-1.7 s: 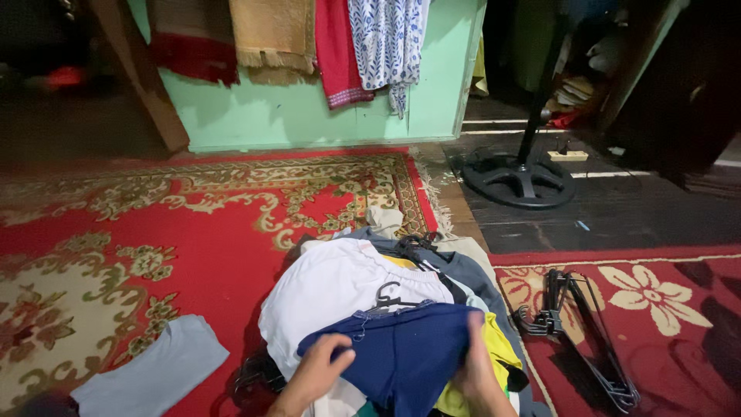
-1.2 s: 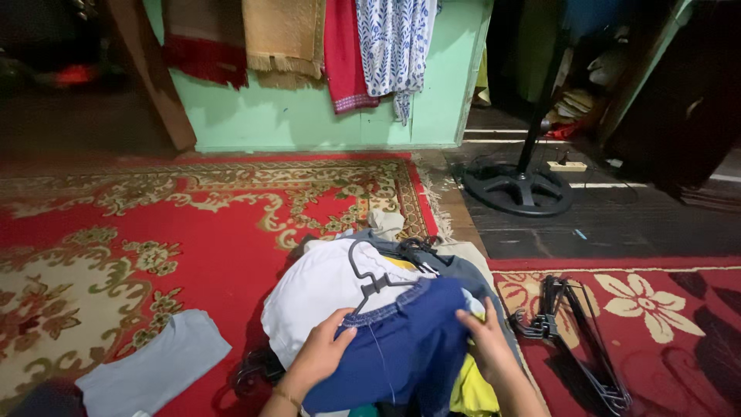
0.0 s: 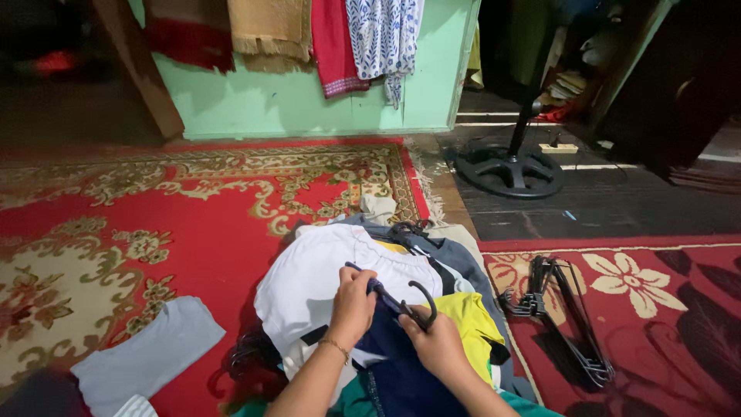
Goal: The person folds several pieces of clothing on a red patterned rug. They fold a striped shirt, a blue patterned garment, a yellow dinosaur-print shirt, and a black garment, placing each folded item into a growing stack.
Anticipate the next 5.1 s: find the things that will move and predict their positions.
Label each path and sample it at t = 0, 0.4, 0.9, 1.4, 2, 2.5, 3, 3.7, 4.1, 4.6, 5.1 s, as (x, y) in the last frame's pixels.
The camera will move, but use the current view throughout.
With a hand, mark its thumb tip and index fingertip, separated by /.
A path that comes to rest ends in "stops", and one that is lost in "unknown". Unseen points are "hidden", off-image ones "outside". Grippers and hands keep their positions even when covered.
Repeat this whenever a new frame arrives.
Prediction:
blue denim-print shorts: (391, 347) (391, 345) (400, 351) (386, 329) (386, 329) (386, 329) (386, 329) (377, 337) (398, 353) (400, 274) (398, 330)
black plastic hanger: (396, 305) (399, 316) (407, 292) (506, 237) (551, 264) (564, 307) (560, 310) (564, 315) stops
left hand: (374, 293)/(375, 276) (341, 253)/(341, 252) (369, 280)/(373, 274) (484, 319)/(478, 293) (555, 293)/(551, 283) (562, 327)/(539, 313) (545, 333)/(529, 318) (426, 321)/(418, 303) (395, 313)/(391, 316) (380, 234)/(388, 226) (379, 306)/(391, 305)
right hand: (402, 318)/(406, 311) (408, 333)/(410, 319) (421, 312)/(420, 300) (493, 234)/(490, 228) (564, 301)/(565, 288) (600, 335)/(603, 322) (589, 337)/(598, 325) (471, 326)/(471, 312) (413, 336)/(413, 310) (431, 223)/(425, 216) (410, 326)/(406, 315)

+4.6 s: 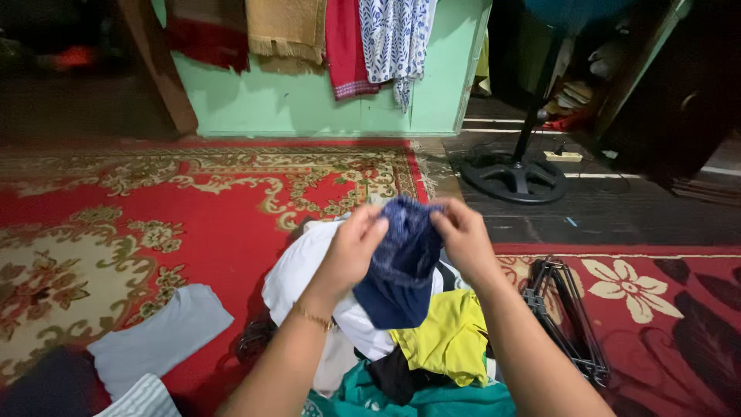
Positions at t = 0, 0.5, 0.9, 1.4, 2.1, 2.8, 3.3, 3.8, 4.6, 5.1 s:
blue denim-print shorts: (402, 264) (398, 320) (388, 324) (403, 326) (390, 334) (409, 324) (389, 336) (396, 330) (383, 319) (389, 355)
left hand: (385, 225)/(392, 219) (382, 294)/(392, 294) (367, 287)/(377, 289) (384, 309)/(376, 312) (369, 291)/(372, 295) (358, 302)/(371, 294) (360, 303)/(368, 303) (347, 293)/(339, 284) (364, 301)/(370, 308) (383, 311)/(388, 319)
right hand: (433, 218)/(427, 211) (410, 315)/(406, 306) (418, 302)/(408, 301) (425, 293)/(417, 290) (402, 320)/(405, 311) (452, 278)/(447, 282) (404, 339)/(402, 325) (423, 308)/(425, 304) (406, 333)/(405, 323) (401, 339)/(400, 341)

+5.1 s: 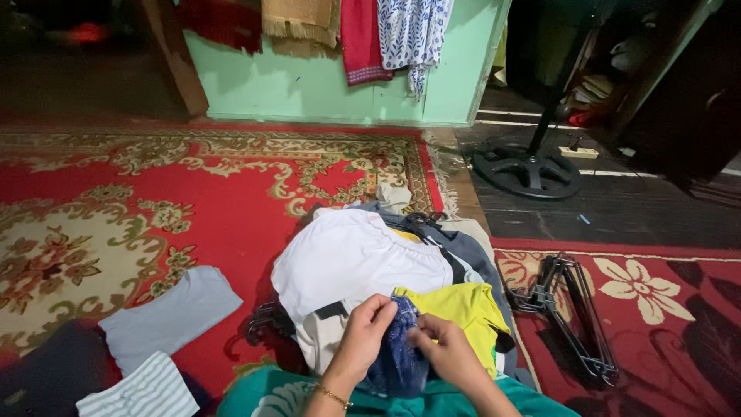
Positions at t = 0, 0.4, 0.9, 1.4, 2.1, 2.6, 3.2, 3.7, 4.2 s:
blue denim-print shorts: (398, 347) (408, 334) (404, 309) (396, 327) (394, 317) (386, 316) (400, 301) (421, 330) (418, 317)
left hand: (395, 304)/(399, 311) (384, 344)/(379, 328) (345, 279)/(355, 278) (392, 291)/(399, 278) (372, 264)/(388, 267) (379, 269)/(388, 263) (373, 257)/(373, 228) (404, 304)/(393, 293) (352, 277)/(357, 254)
right hand: (412, 332)/(410, 334) (442, 300)/(434, 306) (486, 298)/(489, 291) (424, 293)/(419, 300) (428, 299)/(422, 294) (413, 315)/(402, 308) (456, 277)/(462, 267) (460, 291)/(440, 271) (487, 269)/(461, 254)

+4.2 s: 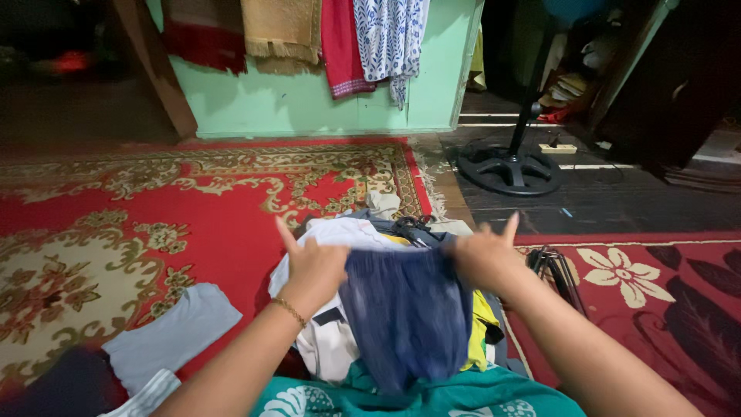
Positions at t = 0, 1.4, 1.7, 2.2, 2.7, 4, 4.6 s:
blue denim-print shorts: (405, 315) (386, 208) (392, 287) (395, 286) (394, 267) (382, 263) (357, 229)
left hand: (340, 280)/(344, 257) (348, 232)/(359, 231) (368, 353)/(370, 348) (383, 339)/(390, 327) (397, 286)/(401, 276) (346, 216)/(345, 201) (318, 207)/(320, 198)
right hand: (469, 264)/(445, 252) (444, 238)/(431, 231) (429, 347)/(428, 336) (419, 335)/(411, 323) (416, 289)/(408, 275) (439, 214)/(431, 202) (404, 213)/(406, 200)

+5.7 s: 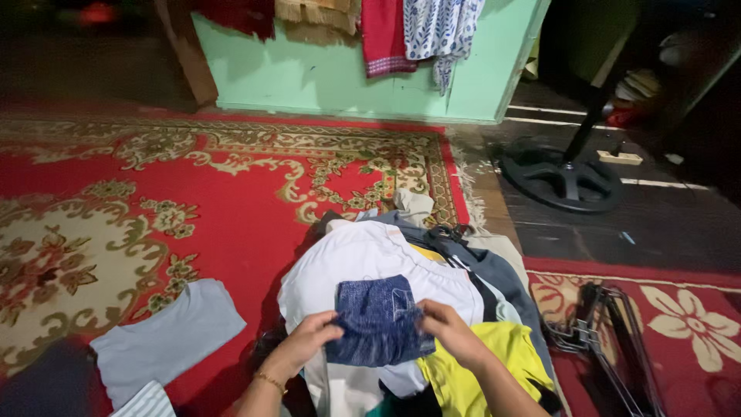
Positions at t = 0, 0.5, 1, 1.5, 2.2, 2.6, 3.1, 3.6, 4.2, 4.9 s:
blue denim-print shorts: (379, 320) (374, 309) (370, 309) (370, 309) (370, 309) (370, 309) (373, 315) (344, 327) (142, 403) outside
left hand: (339, 331)/(344, 319) (348, 307)/(347, 289) (342, 320)/(338, 300) (363, 315)/(363, 292) (361, 313)/(343, 291) (393, 321)/(381, 294) (352, 318)/(328, 297) (319, 319)/(319, 308) outside/(115, 379) outside
right hand: (420, 324)/(408, 317) (410, 300)/(405, 287) (405, 327)/(403, 288) (384, 314)/(389, 282) (389, 318)/(404, 294) (390, 320)/(404, 294) (406, 310)/(417, 295) (394, 311)/(388, 310) (240, 367)/(226, 350) (178, 415)/(164, 408)

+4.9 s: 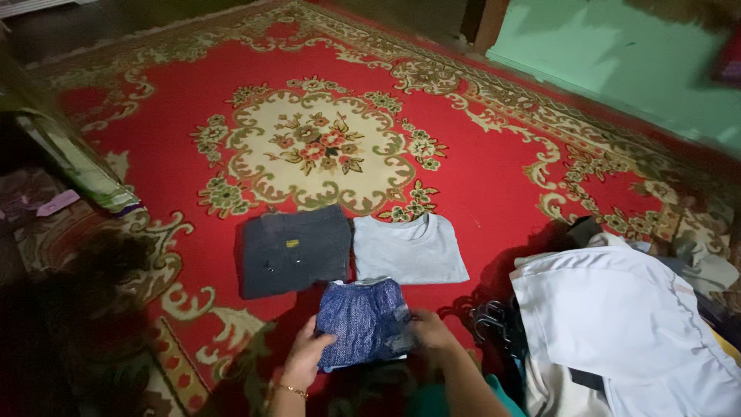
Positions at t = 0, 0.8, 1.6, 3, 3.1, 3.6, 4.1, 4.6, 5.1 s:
blue denim-print shorts: (362, 323) (402, 315) (428, 297) (365, 324) (365, 324) (375, 318) stops
grey and white striped garment: (345, 284) (353, 321) (275, 331) (285, 345) (285, 345) (285, 345) (285, 345) hidden hidden
left hand: (334, 334)/(331, 310) (347, 329)/(327, 322) (250, 343)/(246, 340) (331, 355)/(313, 329) (330, 357)/(311, 332) (345, 348)/(338, 327) (456, 348)/(449, 326) outside outside
right hand: (404, 330)/(392, 315) (438, 321)/(432, 312) (453, 307)/(443, 288) (411, 338)/(421, 308) (414, 335)/(423, 305) (410, 336)/(422, 313) (531, 366)/(528, 351) outside outside

